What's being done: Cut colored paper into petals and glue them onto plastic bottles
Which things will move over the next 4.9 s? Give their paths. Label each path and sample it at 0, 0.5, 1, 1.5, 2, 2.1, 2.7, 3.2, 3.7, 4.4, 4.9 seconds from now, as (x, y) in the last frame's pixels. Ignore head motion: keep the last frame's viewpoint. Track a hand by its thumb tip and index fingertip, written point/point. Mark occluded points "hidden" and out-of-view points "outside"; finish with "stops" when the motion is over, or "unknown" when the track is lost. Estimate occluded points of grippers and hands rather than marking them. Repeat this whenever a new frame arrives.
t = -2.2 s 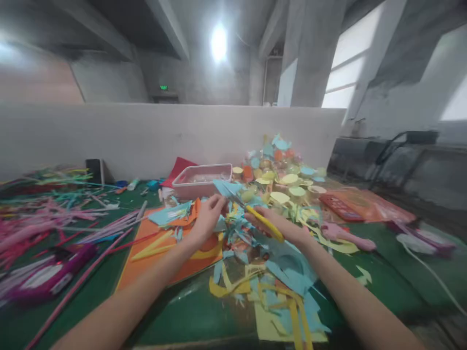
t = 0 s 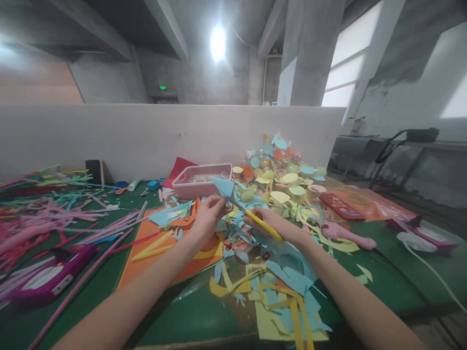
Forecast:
left hand: (230, 198)/(223, 202) (231, 198)/(225, 203) (232, 199)/(227, 204) (232, 199)/(226, 206) (230, 199)/(228, 203) (228, 197)/(226, 200) (217, 189)/(216, 186) (216, 191)/(215, 196) (219, 192)/(217, 197) (220, 195)/(219, 200) (219, 198)/(218, 202)

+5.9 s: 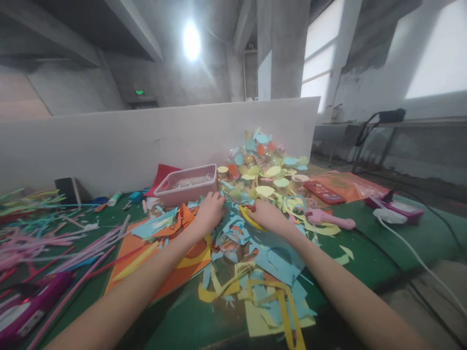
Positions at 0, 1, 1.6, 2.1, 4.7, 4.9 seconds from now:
light blue paper piece: (224, 203) (230, 210) (230, 201) (230, 196) (211, 208) (211, 208)
pink hot glue gun: (327, 219) (327, 219) (327, 219) (327, 219) (338, 196) (322, 203)
left hand: (222, 206)/(225, 208) (221, 209)/(226, 205) (230, 210)/(222, 199) (223, 207)/(224, 204) (207, 203)/(206, 209) (205, 204)/(206, 210)
right hand: (245, 212)/(252, 216) (236, 206)/(240, 214) (234, 204)/(247, 210) (229, 201)/(245, 209) (325, 203)/(323, 208) (313, 207)/(309, 217)

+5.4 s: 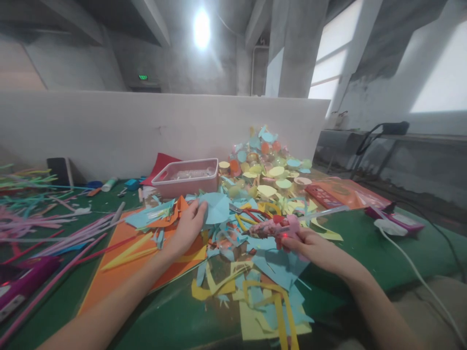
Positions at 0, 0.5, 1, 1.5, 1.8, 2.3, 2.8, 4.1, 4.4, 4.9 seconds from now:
pink hot glue gun: (281, 228) (278, 229) (277, 229) (281, 226) (274, 235) (276, 234) (275, 235) (270, 231) (266, 228) (264, 227)
right hand: (278, 238)/(285, 253) (274, 237)/(283, 254) (274, 237)/(284, 254) (278, 233)/(282, 249) (270, 247)/(282, 261) (273, 244)/(289, 259) (270, 246)/(288, 260) (265, 240)/(282, 256) (257, 236)/(263, 251) (256, 234)/(256, 246)

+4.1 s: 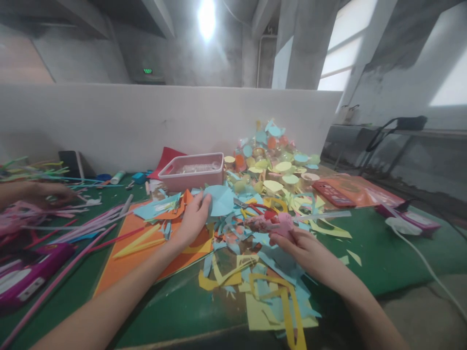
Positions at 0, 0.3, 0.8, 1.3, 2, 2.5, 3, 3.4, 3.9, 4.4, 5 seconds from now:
light blue paper piece: (219, 200) (219, 200) (219, 200) (219, 199) (218, 199) (218, 200) (219, 199) (217, 192) (248, 193) (268, 198) (249, 214)
pink hot glue gun: (276, 226) (271, 223) (269, 222) (270, 218) (274, 219) (275, 221) (275, 221) (309, 217) (312, 216) (321, 236) (321, 236)
left hand: (210, 195)/(210, 204) (211, 195)/(211, 204) (211, 195)/(214, 202) (212, 195)/(212, 203) (210, 194)/(213, 200) (210, 194)/(213, 200) (210, 193)/(214, 197) (209, 187)/(209, 195) (239, 193)/(235, 194) (230, 230)/(226, 221) (239, 241)/(239, 227)
right hand: (271, 234)/(288, 250) (263, 230)/(269, 245) (262, 228)/(262, 240) (264, 227)/(270, 244) (271, 228)/(278, 249) (270, 230)/(281, 250) (271, 230)/(282, 250) (313, 226)/(313, 225) (287, 202)/(289, 187) (281, 198)/(273, 197) (262, 215)/(252, 211)

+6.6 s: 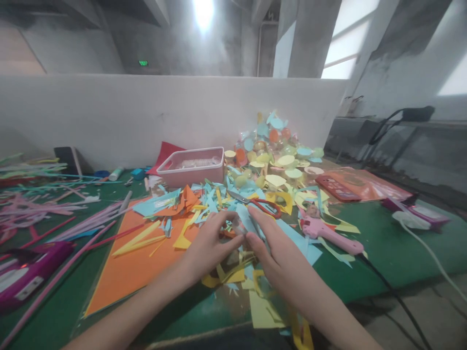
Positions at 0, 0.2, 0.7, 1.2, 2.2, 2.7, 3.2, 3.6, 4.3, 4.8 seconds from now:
light blue paper piece: (249, 222) (248, 221) (249, 224) (250, 221) (255, 224) (254, 224) (254, 226) (250, 227) (231, 201) (222, 193)
small clear plastic bottle: (239, 227) (238, 226) (242, 226) (244, 222) (249, 223) (247, 222) (244, 226) (237, 230) (219, 205) (214, 196)
left hand: (241, 233)/(240, 225) (242, 234)/(242, 224) (245, 234)/(244, 225) (244, 230)/(241, 213) (247, 235)/(247, 210) (247, 236)/(246, 210) (249, 241)/(245, 213) (247, 244)/(242, 216) (224, 216)/(221, 194) (225, 199)/(217, 188)
right hand: (244, 233)/(244, 210) (240, 243)/(243, 209) (243, 248)/(246, 209) (259, 232)/(249, 205) (289, 208)/(249, 198) (288, 207)/(250, 198) (295, 211)/(264, 193) (288, 217)/(249, 201) (307, 189)/(272, 181) (256, 212)/(262, 211)

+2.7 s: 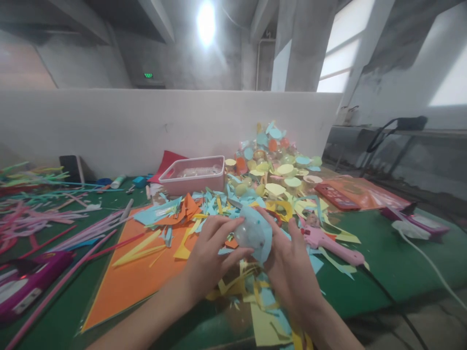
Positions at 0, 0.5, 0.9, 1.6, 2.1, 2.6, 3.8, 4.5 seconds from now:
yellow-handled scissors: (259, 220) (259, 220) (259, 220) (259, 220) (253, 224) (252, 218) (250, 214) (249, 214)
light blue paper piece: (255, 234) (255, 237) (252, 238) (233, 212) (224, 202) (222, 208) (206, 198) (209, 196)
small clear plastic bottle: (250, 234) (249, 238) (246, 240) (227, 216) (219, 205) (216, 210) (200, 201) (205, 199)
left hand: (248, 247)/(247, 221) (251, 252)/(247, 223) (249, 255)/(243, 227) (226, 227)/(223, 204) (226, 209)/(219, 197) (224, 210)/(216, 200) (202, 193)/(194, 190) (204, 194)/(194, 189)
right hand: (288, 217)/(251, 208) (296, 222)/(265, 203) (289, 228)/(250, 211) (306, 201)/(272, 191) (257, 222)/(263, 220) (257, 218)/(260, 216) (235, 217)/(248, 219) (234, 218)/(246, 222)

